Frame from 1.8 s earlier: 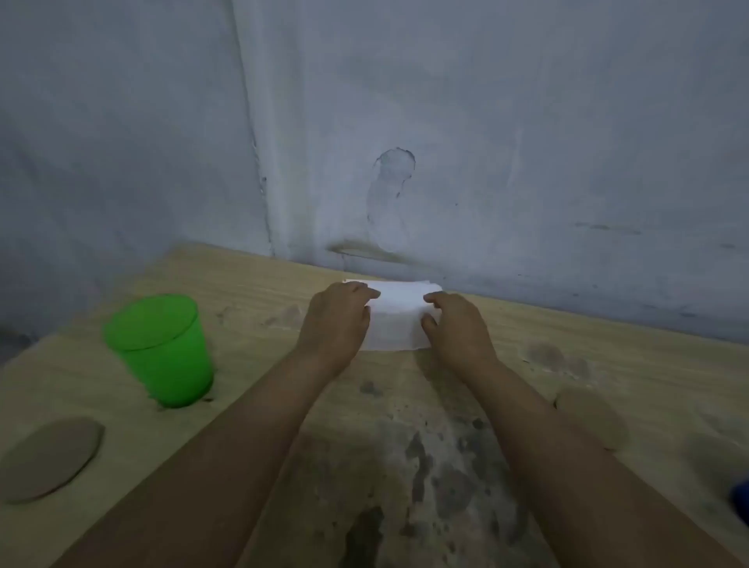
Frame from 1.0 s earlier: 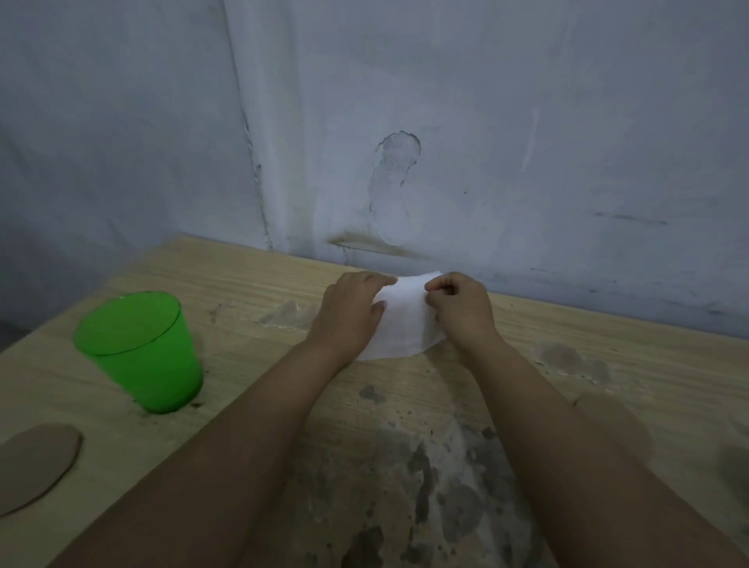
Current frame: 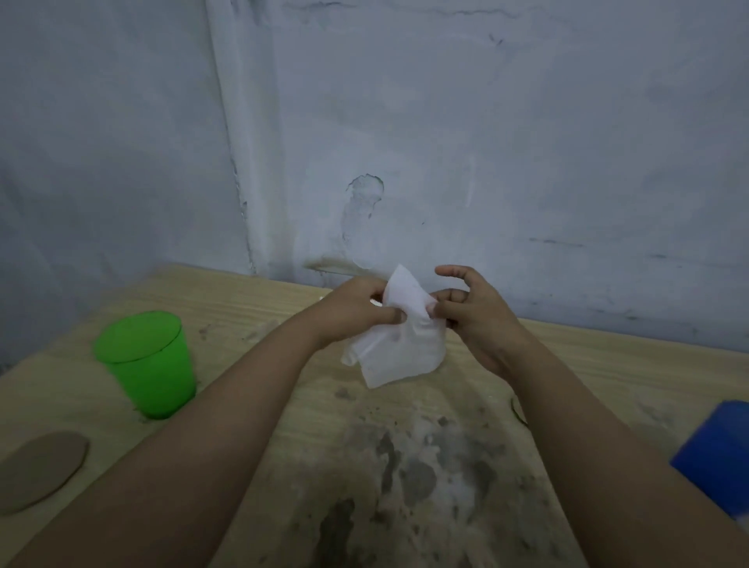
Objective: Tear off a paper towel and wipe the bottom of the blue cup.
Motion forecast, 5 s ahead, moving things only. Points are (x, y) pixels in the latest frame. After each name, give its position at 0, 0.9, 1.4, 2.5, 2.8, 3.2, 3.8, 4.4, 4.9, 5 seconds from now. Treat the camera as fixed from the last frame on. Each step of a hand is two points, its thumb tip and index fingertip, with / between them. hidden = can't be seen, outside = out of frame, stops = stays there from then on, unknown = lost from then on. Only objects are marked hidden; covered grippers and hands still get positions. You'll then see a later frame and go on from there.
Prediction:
white paper towel: (401, 336) (527, 460) (582, 529) outside outside outside outside outside outside outside
blue plastic cup: (716, 457) (716, 457) (716, 457) (716, 457) (716, 457) (716, 457) (743, 465) outside outside outside
left hand: (404, 313)/(409, 304) (532, 411)/(509, 417) (534, 434)/(535, 443) outside outside outside outside/(709, 413) outside outside outside
right hand: (426, 309)/(431, 273) (546, 408)/(529, 354) (601, 492)/(654, 510) outside outside outside outside outside outside outside

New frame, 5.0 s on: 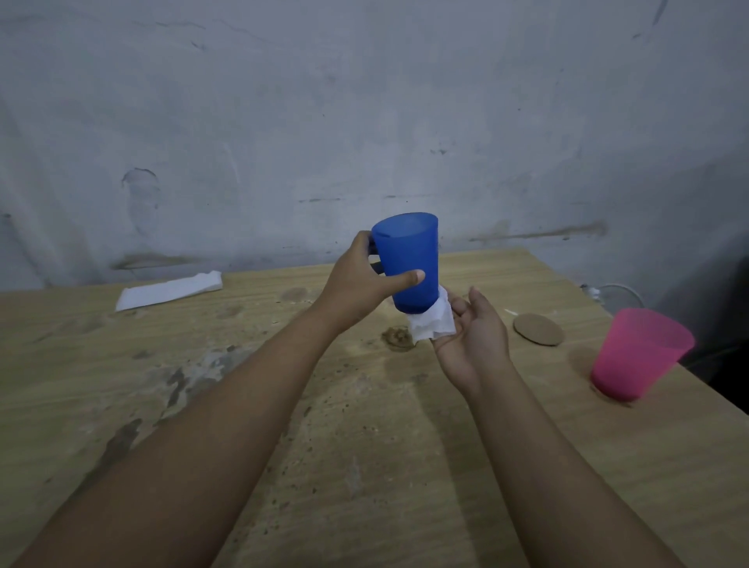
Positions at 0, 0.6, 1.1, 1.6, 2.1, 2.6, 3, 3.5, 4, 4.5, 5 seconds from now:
white paper towel: (432, 322) (424, 327) (435, 335) (420, 335) (428, 349) (433, 343) (432, 336) (419, 339) (420, 340) (409, 329) (419, 334)
blue plastic cup: (410, 261) (410, 252) (407, 259) (414, 256) (410, 257) (412, 266) (403, 258) (404, 256) (386, 252) (391, 255) (373, 253)
left hand: (423, 266)/(392, 232) (423, 261)/(395, 225) (418, 265)/(392, 229) (423, 261)/(397, 228) (423, 268)/(394, 228) (421, 276)/(395, 233) (416, 270)/(388, 231) (417, 261)/(388, 228) (400, 257)/(372, 225) (404, 260)/(378, 229) (385, 260)/(361, 228)
right hand: (467, 290)/(431, 286) (436, 309)/(419, 290) (446, 312)/(439, 290) (430, 315)/(414, 291) (432, 336)/(410, 312) (440, 326)/(422, 303) (441, 323)/(425, 297) (427, 324)/(409, 298) (428, 328)/(404, 307) (419, 313)/(404, 286) (427, 325)/(403, 305)

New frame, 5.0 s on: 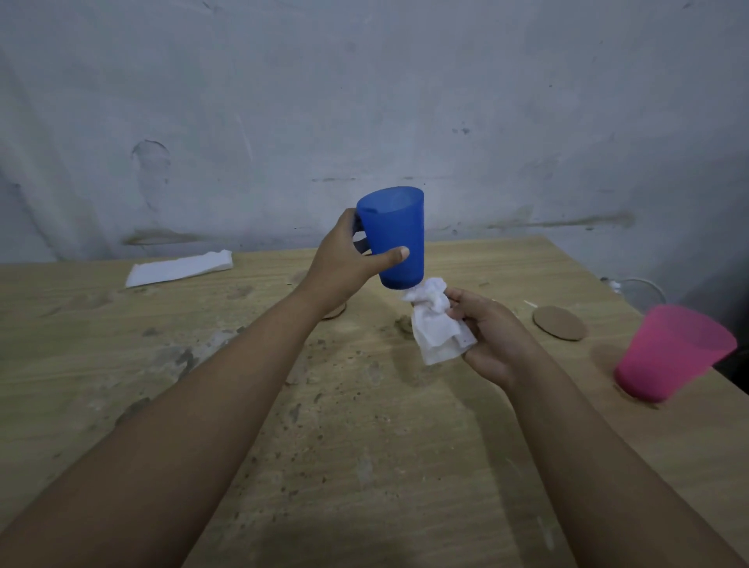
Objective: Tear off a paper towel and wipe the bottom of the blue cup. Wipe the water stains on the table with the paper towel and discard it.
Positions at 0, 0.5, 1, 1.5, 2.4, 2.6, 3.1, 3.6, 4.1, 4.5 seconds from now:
white paper towel: (437, 323) (439, 288) (435, 289) (436, 296) (431, 300) (431, 300) (427, 291) (434, 289) (443, 297) (415, 302)
blue plastic cup: (394, 235) (377, 234) (381, 252) stops
left hand: (405, 244)/(380, 209) (393, 256)/(370, 220) (392, 280)/(365, 239) (409, 280)/(412, 287) (400, 278)/(413, 273) (400, 288)/(417, 282) (420, 278)/(420, 270) (419, 281)/(420, 272) (379, 312)/(398, 294) (380, 316)/(393, 301)
right hand: (446, 314)/(420, 292) (446, 280)/(432, 265) (444, 281)/(427, 266) (447, 291)/(429, 274) (442, 295)/(426, 284) (439, 272)/(426, 277) (429, 294)/(438, 255) (439, 289)/(430, 281) (452, 298)/(452, 304) (415, 307)/(404, 304)

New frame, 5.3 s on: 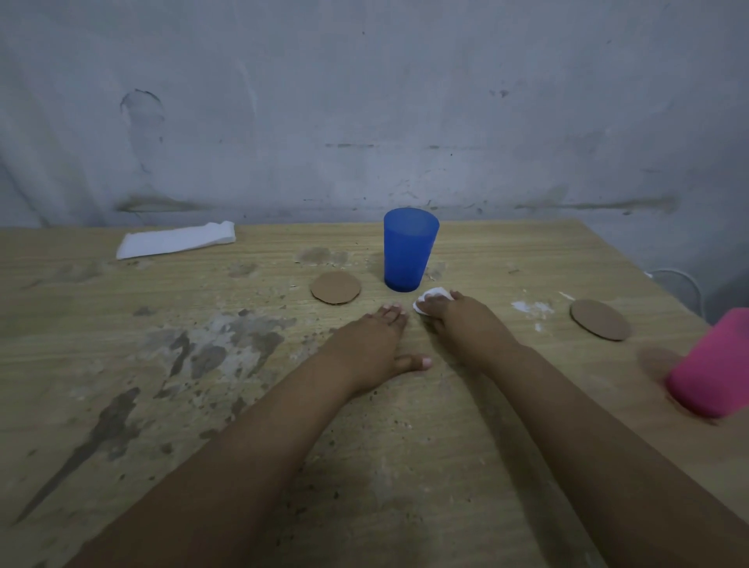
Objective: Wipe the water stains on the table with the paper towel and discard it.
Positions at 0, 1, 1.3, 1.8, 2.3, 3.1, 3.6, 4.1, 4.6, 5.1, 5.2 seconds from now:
white paper towel: (431, 299) (423, 323) (432, 329) (446, 313) (429, 318) (431, 326) (444, 305) (426, 327) (453, 311) stops
right hand: (425, 313)/(413, 305) (435, 328)/(433, 331) (445, 323)/(429, 324) (466, 321)/(462, 327) (447, 308)/(428, 310) (427, 321)/(431, 327) (449, 308)/(452, 315) (430, 319)/(430, 327) (457, 302)/(460, 302) (465, 305)/(447, 309) (459, 305)/(452, 314)

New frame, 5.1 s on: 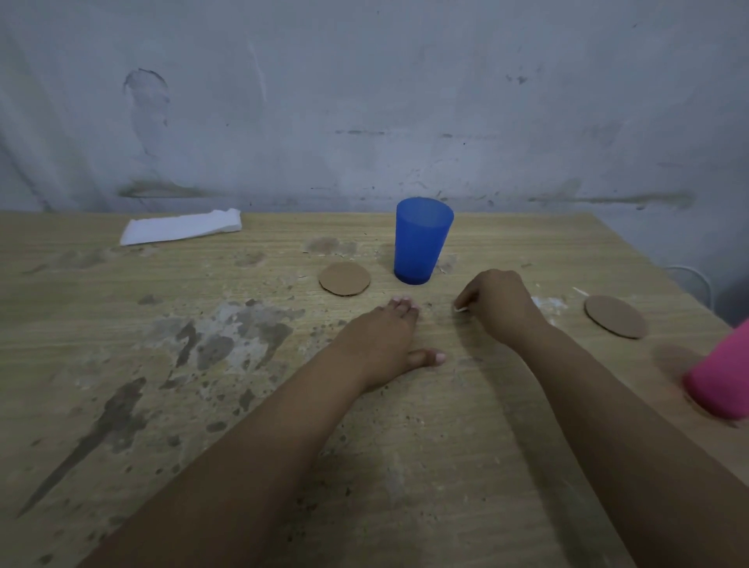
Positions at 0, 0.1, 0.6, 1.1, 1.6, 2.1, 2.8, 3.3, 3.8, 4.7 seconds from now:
white paper towel: (460, 308) (460, 308) (470, 303) (461, 295) (469, 303) (466, 312) (438, 296) (467, 321) (499, 344) outside
left hand: (443, 354)/(418, 297) (444, 353)/(418, 297) (443, 353)/(419, 298) (443, 354)/(418, 297) (444, 347)/(419, 297) (441, 346)/(419, 297) (440, 344)/(419, 297) (441, 344)/(424, 298) (485, 317)/(486, 299) outside
right hand: (478, 299)/(459, 303) (472, 299)/(464, 308) (485, 306)/(467, 301) (472, 294)/(454, 281) (478, 301)/(467, 277) (472, 312)/(462, 286) (447, 295)/(438, 294) (474, 321)/(457, 320) (491, 344)/(493, 334) outside

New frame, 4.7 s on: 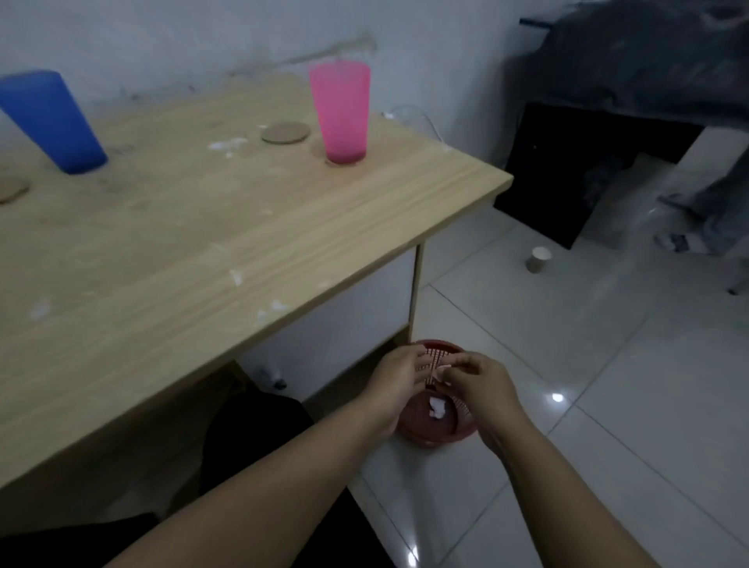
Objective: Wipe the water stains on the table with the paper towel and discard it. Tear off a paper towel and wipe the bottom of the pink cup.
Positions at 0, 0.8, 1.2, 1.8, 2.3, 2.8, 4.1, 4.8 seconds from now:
left hand: (414, 353)/(425, 346) (416, 360)/(416, 365) (415, 351)/(438, 326) (143, 203)/(183, 135) outside outside outside outside
right hand: (439, 374)/(437, 369) (438, 369)/(432, 365) (450, 337)/(442, 324) (198, 180)/(175, 163) outside outside outside outside

